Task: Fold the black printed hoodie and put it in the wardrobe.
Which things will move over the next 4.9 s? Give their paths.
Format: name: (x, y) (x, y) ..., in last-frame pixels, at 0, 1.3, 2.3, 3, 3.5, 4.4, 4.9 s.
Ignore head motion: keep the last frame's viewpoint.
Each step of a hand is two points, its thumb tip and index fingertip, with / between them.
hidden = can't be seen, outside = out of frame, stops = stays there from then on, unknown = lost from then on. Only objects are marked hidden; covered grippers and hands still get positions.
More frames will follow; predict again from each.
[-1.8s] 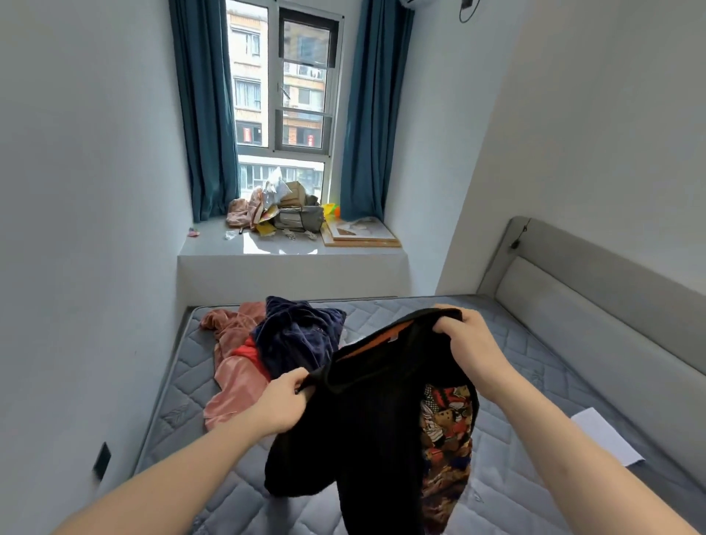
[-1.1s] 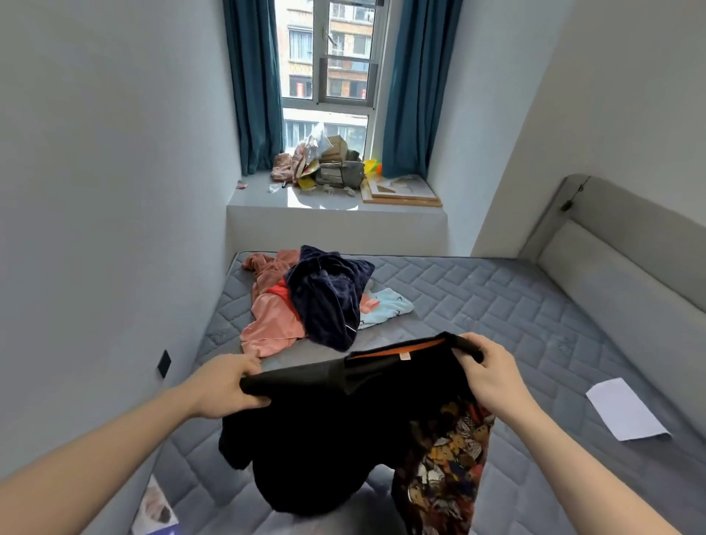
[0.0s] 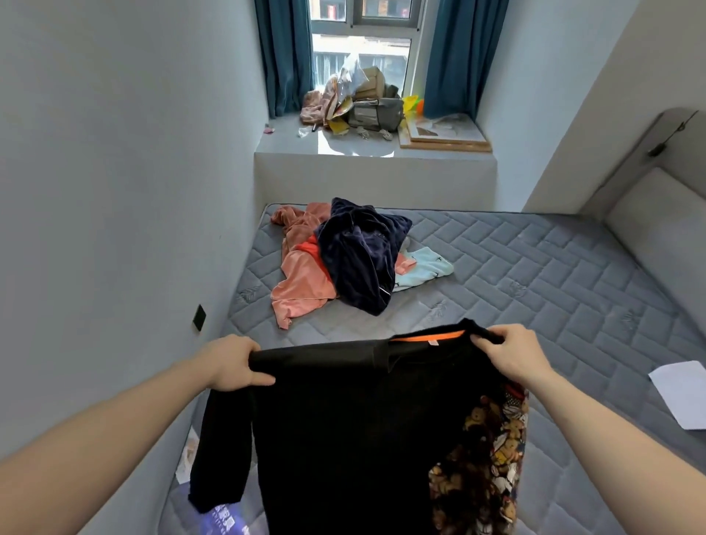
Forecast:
black sweatshirt with bear print: (364, 436) (366, 415) (368, 424) (363, 416) (367, 412) (367, 412) (374, 421)
left hand: (278, 381)/(255, 374) (359, 443)/(351, 396) (485, 507)/(476, 489) (315, 432)/(318, 425) (242, 410)/(245, 407) (296, 432)/(290, 421) (296, 485)/(290, 464)
right hand: (473, 335)/(474, 348) (455, 426)/(475, 425) (517, 417)/(519, 424) (394, 443)/(396, 433) (352, 440)/(359, 428) (363, 445)/(365, 441) (343, 480)/(340, 455)

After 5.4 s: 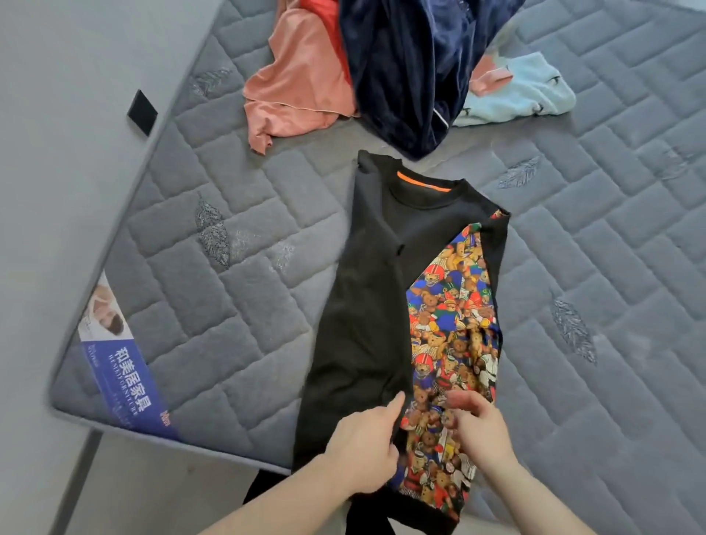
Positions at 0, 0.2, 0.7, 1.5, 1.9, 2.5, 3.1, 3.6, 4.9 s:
black sweatshirt with bear print: (403, 336) (405, 340) (408, 340) (394, 321) (364, 311) (364, 311) (361, 317) (362, 325) (386, 231)
left hand: (394, 439)/(401, 382) (407, 455)/(406, 401) (391, 353)/(399, 325) (433, 444)/(445, 437) (370, 428)/(382, 435) (315, 427)/(328, 415) (309, 439)/(295, 423) (312, 423)/(293, 417) (371, 203)/(376, 173)
right hand: (462, 420)/(445, 404) (468, 442)/(466, 427) (492, 360)/(503, 364) (424, 321)/(426, 310) (310, 339)/(312, 337) (337, 472)/(355, 457) (361, 449)/(366, 430) (357, 444)/(380, 433) (440, 201)/(433, 196)

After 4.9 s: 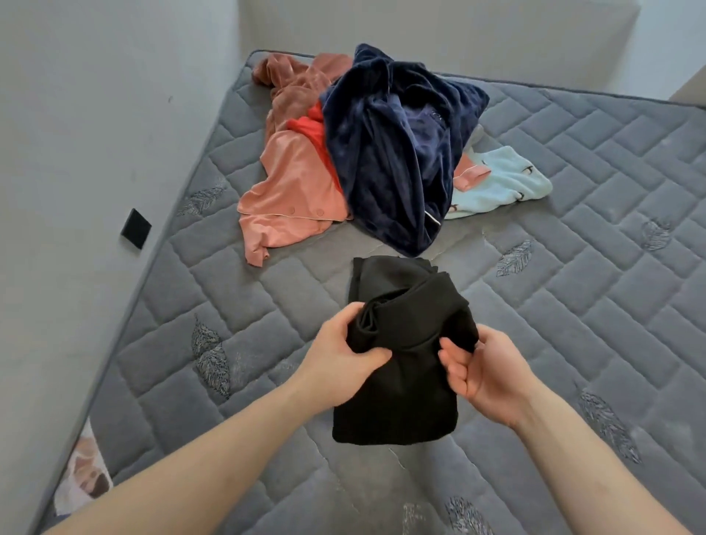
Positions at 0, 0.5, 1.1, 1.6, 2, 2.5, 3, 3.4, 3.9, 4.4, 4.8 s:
black sweatshirt with bear print: (399, 353) (394, 342) (393, 353) (398, 397) (408, 402) (415, 422) (368, 406) (331, 401) (346, 445) hidden hidden
left hand: (388, 350)/(390, 319) (375, 292)/(344, 272) (373, 321)/(378, 325) (337, 389)/(309, 360) (397, 343)/(342, 323) (399, 430)/(398, 382) (356, 398)/(370, 389) (325, 380)/(309, 380) (335, 402)/(338, 410) unknown
right hand: (457, 333)/(451, 336) (428, 278)/(439, 291) (409, 301)/(402, 306) (417, 352)/(444, 326) (462, 418)/(461, 420) (457, 402)/(461, 392) (372, 407)/(398, 364) (300, 437)/(306, 385) (377, 467)/(391, 442) unknown

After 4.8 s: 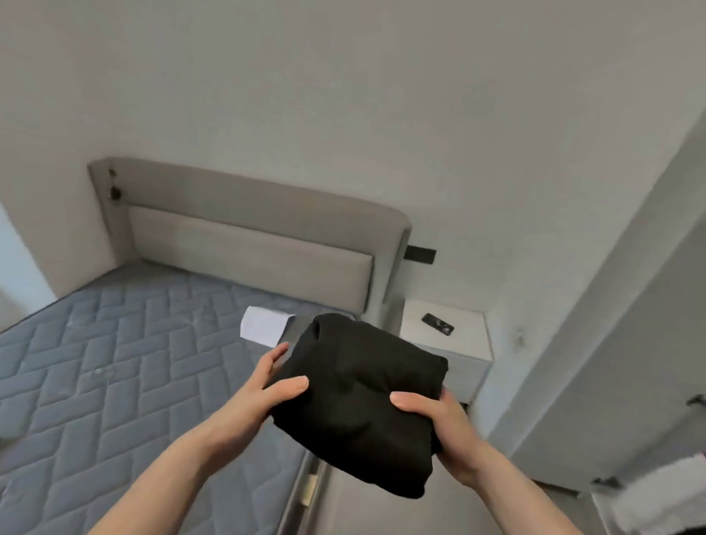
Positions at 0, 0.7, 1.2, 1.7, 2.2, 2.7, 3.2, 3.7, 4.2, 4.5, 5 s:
black sweatshirt with bear print: (362, 399) outside outside outside outside hidden hidden hidden outside outside hidden
left hand: (313, 386)/(301, 341) outside outside outside outside outside outside outside outside outside (614, 232)/(632, 220)
right hand: (394, 408)/(393, 379) outside outside outside outside unknown

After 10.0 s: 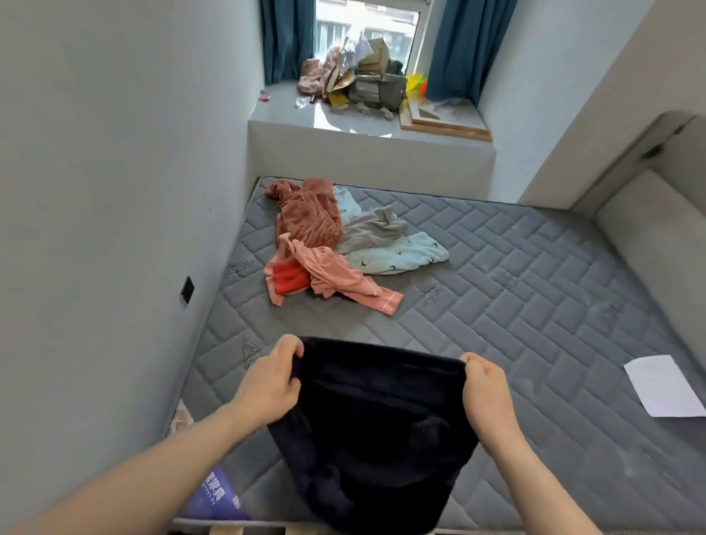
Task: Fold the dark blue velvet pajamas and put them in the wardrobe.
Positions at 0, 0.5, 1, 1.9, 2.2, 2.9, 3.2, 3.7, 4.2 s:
dark blue velvet pajama top: (373, 430) (367, 363) (386, 149) (340, 426) (340, 426) (340, 426) (340, 426) (342, 425) (344, 440)
left hand: (288, 383)/(294, 359) (230, 273)/(243, 267) outside (262, 515)/(267, 513) (264, 462)/(270, 456) (239, 344)/(228, 335) (254, 333)/(235, 328) (265, 313)/(263, 303) (317, 379)/(333, 381)
right hand: (466, 366)/(469, 377) (486, 346)/(479, 341) (671, 77)/(652, 60) (473, 524)/(478, 534) (447, 471)/(441, 460) (340, 361)/(347, 340) (327, 362)/(334, 343) (328, 367)/(332, 351) (403, 381)/(400, 369)

